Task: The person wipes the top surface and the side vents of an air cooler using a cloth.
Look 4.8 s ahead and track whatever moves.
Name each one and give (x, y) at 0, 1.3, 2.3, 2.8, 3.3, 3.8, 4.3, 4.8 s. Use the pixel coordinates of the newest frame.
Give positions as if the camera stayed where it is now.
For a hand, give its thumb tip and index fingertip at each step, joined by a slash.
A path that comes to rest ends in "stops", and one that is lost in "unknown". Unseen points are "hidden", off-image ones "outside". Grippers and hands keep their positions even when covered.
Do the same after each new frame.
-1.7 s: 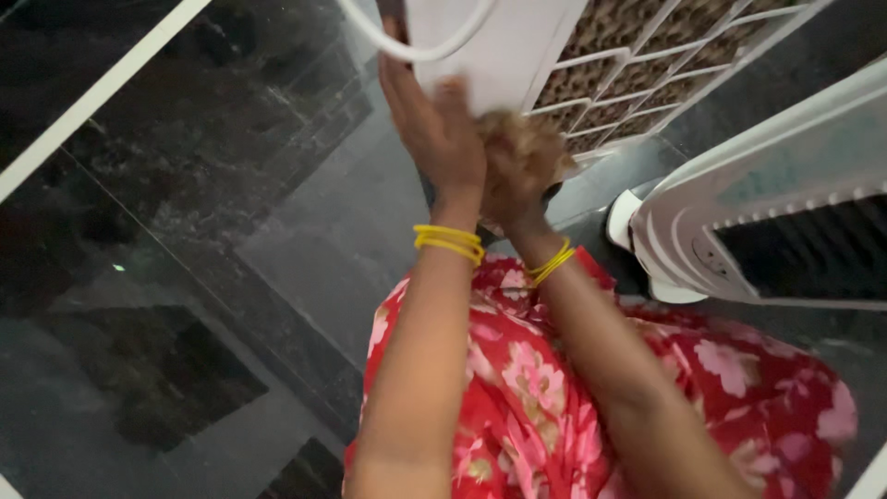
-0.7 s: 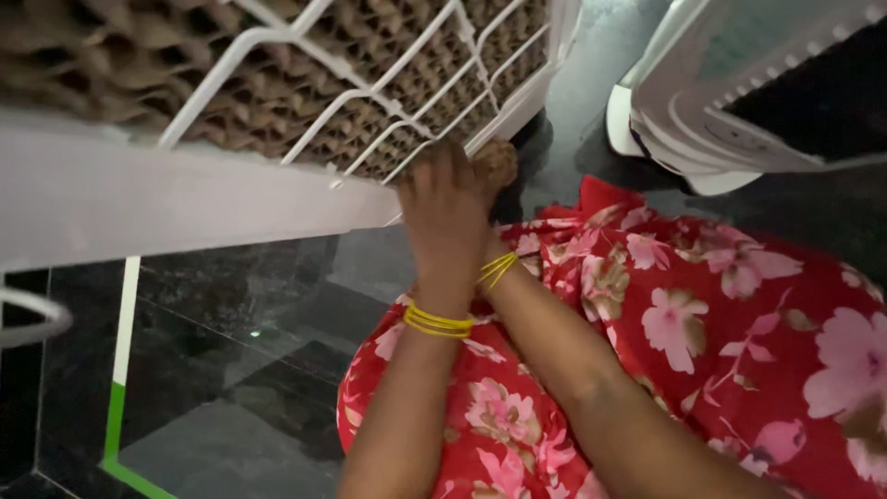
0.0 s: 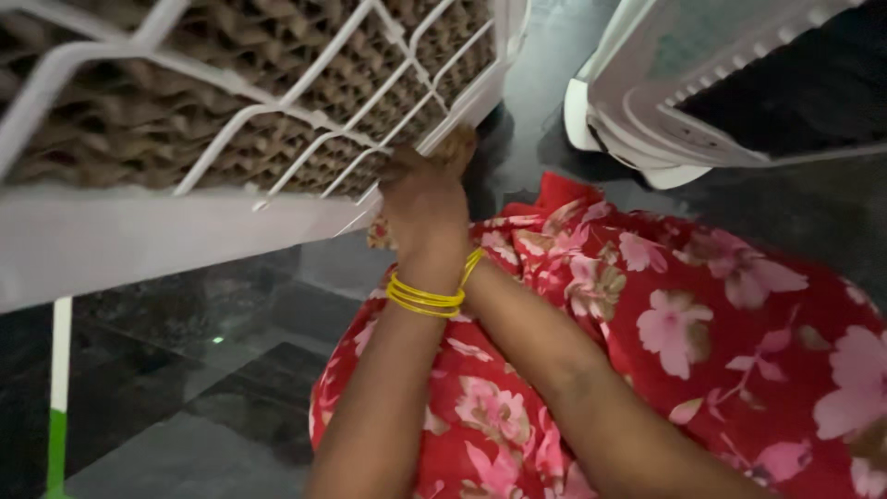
patterned beige and pink cloth: (446, 155) (452, 166) (457, 130) (493, 91) (459, 177) (462, 181) (463, 116) (506, 67)
white air cooler with maroon lid: (249, 118) (262, 116) (248, 99) (230, 98) (251, 98) (249, 97) (244, 89) (244, 87)
left hand: (423, 164)/(390, 146) (448, 157)/(420, 169) (421, 143)/(407, 158) (429, 148)/(412, 161) (449, 157)/(412, 165) (424, 150)/(405, 166) (427, 148)/(411, 161) (433, 140)/(413, 154)
right hand: (467, 155)/(483, 141) (401, 177)/(409, 151) (453, 122)/(469, 108) (507, 66)/(515, 55) (404, 200)/(401, 172) (444, 179)/(442, 165) (470, 117)/(471, 104) (516, 63)/(513, 55)

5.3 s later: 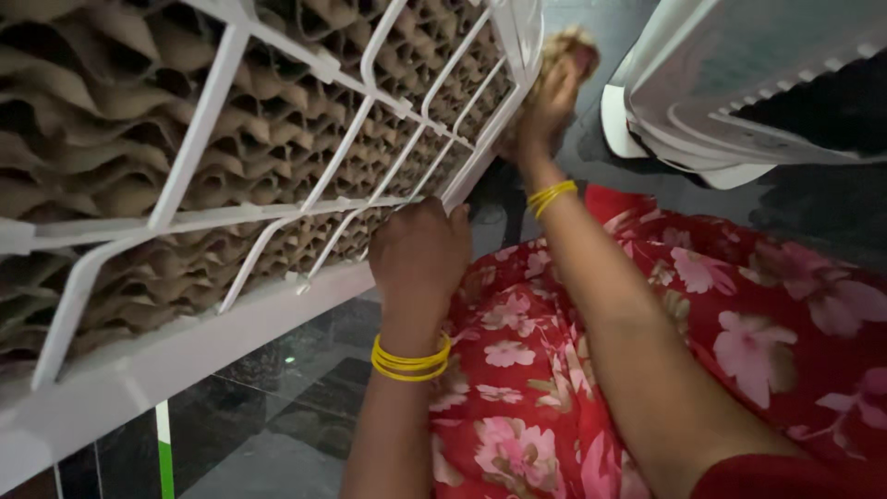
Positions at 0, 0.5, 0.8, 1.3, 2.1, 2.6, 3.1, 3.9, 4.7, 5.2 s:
patterned beige and pink cloth: (557, 72) (548, 106) (527, 131) (494, 171) (511, 143) (531, 94) (514, 131) (410, 286) hidden hidden
white air cooler with maroon lid: (243, 180) (251, 176) (252, 180) (255, 173) (240, 176) (245, 181) (249, 184) (333, 107) (4, 81) (10, 11)
left hand: (463, 209)/(437, 223) (462, 206)/(435, 220) (459, 205)/(435, 221) (473, 188)/(446, 211) (451, 200)/(427, 215) (448, 207)/(428, 226) (454, 203)/(428, 218) (417, 238)/(426, 224) outside unknown
right hand: (558, 71)/(564, 60) (553, 104)/(551, 93) (531, 108)/(539, 102) (416, 213)/(420, 191) (502, 137)/(505, 119) (536, 86)/(536, 73) (521, 102)/(519, 94) (426, 242)/(409, 246) unknown

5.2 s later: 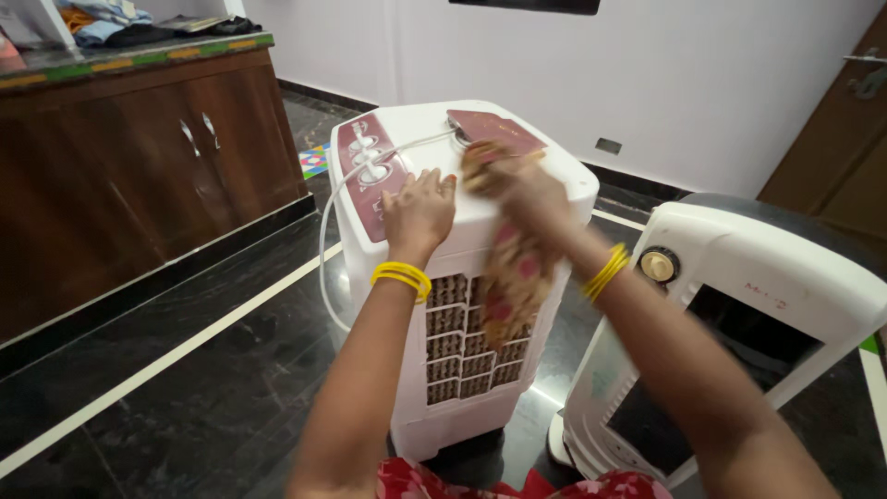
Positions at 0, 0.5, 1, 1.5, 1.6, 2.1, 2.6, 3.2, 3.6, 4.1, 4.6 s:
patterned beige and pink cloth: (510, 249) (503, 252) (499, 252) (572, 229) (572, 239) (508, 292) (507, 250) (500, 274) (519, 201) (513, 189) (475, 193)
white air cooler with maroon lid: (460, 270) (458, 271) (458, 271) (455, 261) (453, 262) (407, 265) (396, 269) (396, 259) stops
left hand: (444, 178)/(431, 170) (436, 190)/(439, 190) (430, 197)/(427, 182) (441, 203)/(442, 198) (441, 205)/(444, 205) (342, 186)/(331, 184) (379, 188)/(323, 177) (406, 216)/(406, 196) (406, 210)/(410, 193) (407, 209)/(406, 196) (405, 206)/(404, 199)
right hand: (501, 183)/(485, 176) (454, 197)/(458, 179) (447, 197)/(447, 179) (559, 165)/(568, 146) (560, 176)/(572, 155) (449, 218)/(454, 197) (480, 186)/(481, 171) (469, 234)/(480, 236) (495, 135)/(497, 126) (463, 137)/(469, 125) (423, 163)/(419, 151)

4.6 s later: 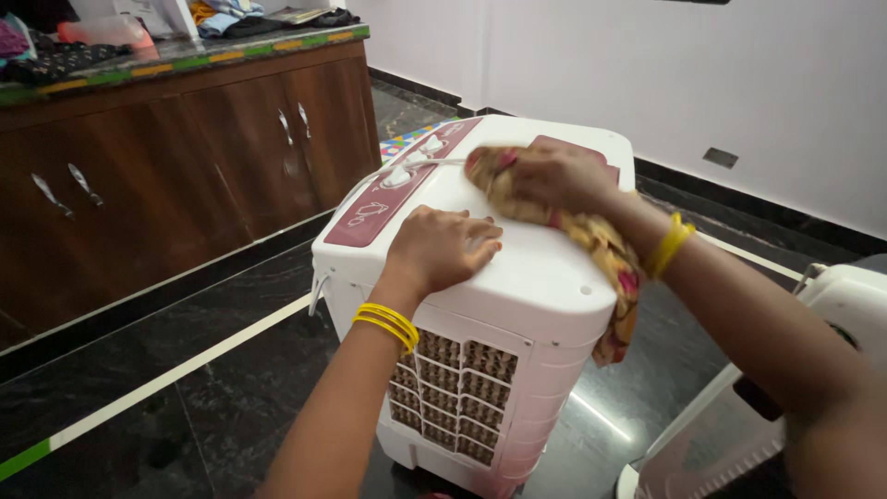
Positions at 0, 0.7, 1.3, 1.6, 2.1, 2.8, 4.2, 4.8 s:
patterned beige and pink cloth: (575, 229) (596, 191) (611, 185) (610, 219) (542, 270) (502, 301) (569, 294) (576, 302)
left hand: (496, 246)/(495, 235) (482, 239)/(482, 232) (466, 236)/(466, 232) (410, 217)/(419, 214) (461, 234)/(441, 201) (454, 185)/(419, 162) (498, 239)/(490, 212) (505, 248)/(490, 213)
right hand: (520, 188)/(516, 173) (575, 140)/(588, 127) (581, 135)/(575, 136) (605, 159)/(603, 152) (499, 207)/(505, 184) (464, 226)/(464, 203) (596, 277)/(636, 274) (619, 264)/(634, 262)

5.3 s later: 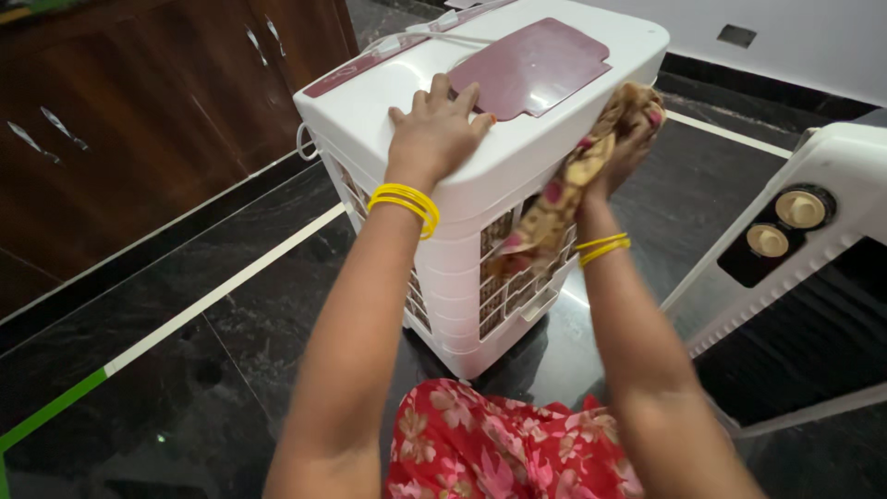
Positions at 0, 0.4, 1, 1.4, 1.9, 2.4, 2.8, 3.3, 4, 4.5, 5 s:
patterned beige and pink cloth: (582, 169) (484, 203) (466, 246) (448, 279) (588, 190) (606, 165) (615, 123) (629, 133) (495, 247) (502, 242) (528, 266)
left hand: (489, 121)/(474, 87) (476, 115)/(469, 90) (464, 111)/(466, 92) (456, 97)/(464, 94) (490, 132)/(474, 88) (519, 121)/(479, 91) (509, 114)/(486, 83) (501, 116)/(487, 89) (485, 115)/(464, 124) (506, 159)/(478, 117) (502, 160)/(475, 122)
right hand: (646, 117)/(647, 102) (482, 211)/(510, 183) (422, 242)/(413, 235) (422, 267)/(408, 245) (595, 157)/(608, 143) (642, 106)/(668, 81) (616, 109)/(639, 98) (676, 48)/(690, 31) (489, 254)/(501, 228) (494, 242)/(499, 223) (517, 273)/(523, 244)

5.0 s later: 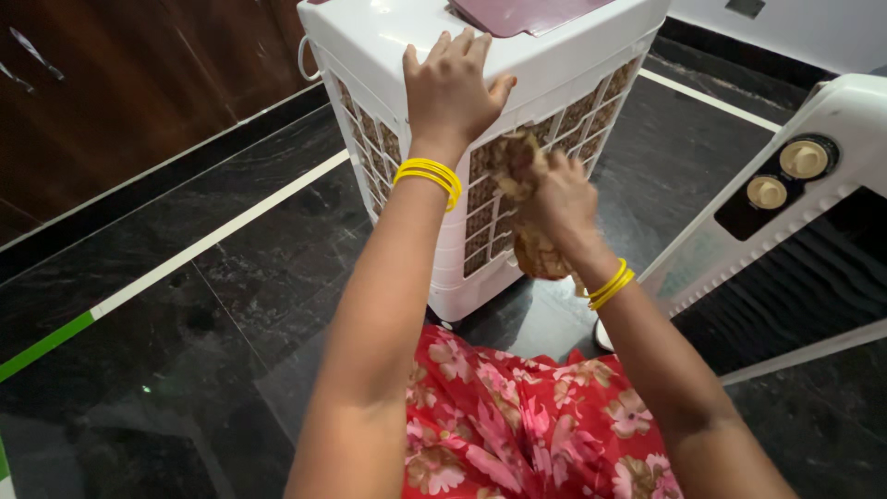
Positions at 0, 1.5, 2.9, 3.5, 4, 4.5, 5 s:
patterned beige and pink cloth: (527, 201) (552, 208) (565, 174) (577, 165) (553, 176) (503, 168) (521, 146)
left hand: (508, 80)/(483, 37) (481, 95)/(479, 60) (476, 98)/(472, 65) (477, 99)/(473, 63) (474, 103)/(471, 65) (462, 94)/(473, 71) (461, 83)/(465, 81)
right hand: (515, 207)/(523, 178) (555, 190)/(553, 156) (580, 96)/(604, 68) (600, 89)/(604, 85) (554, 128)/(554, 121) (491, 150)/(503, 121) (496, 137)/(517, 114)

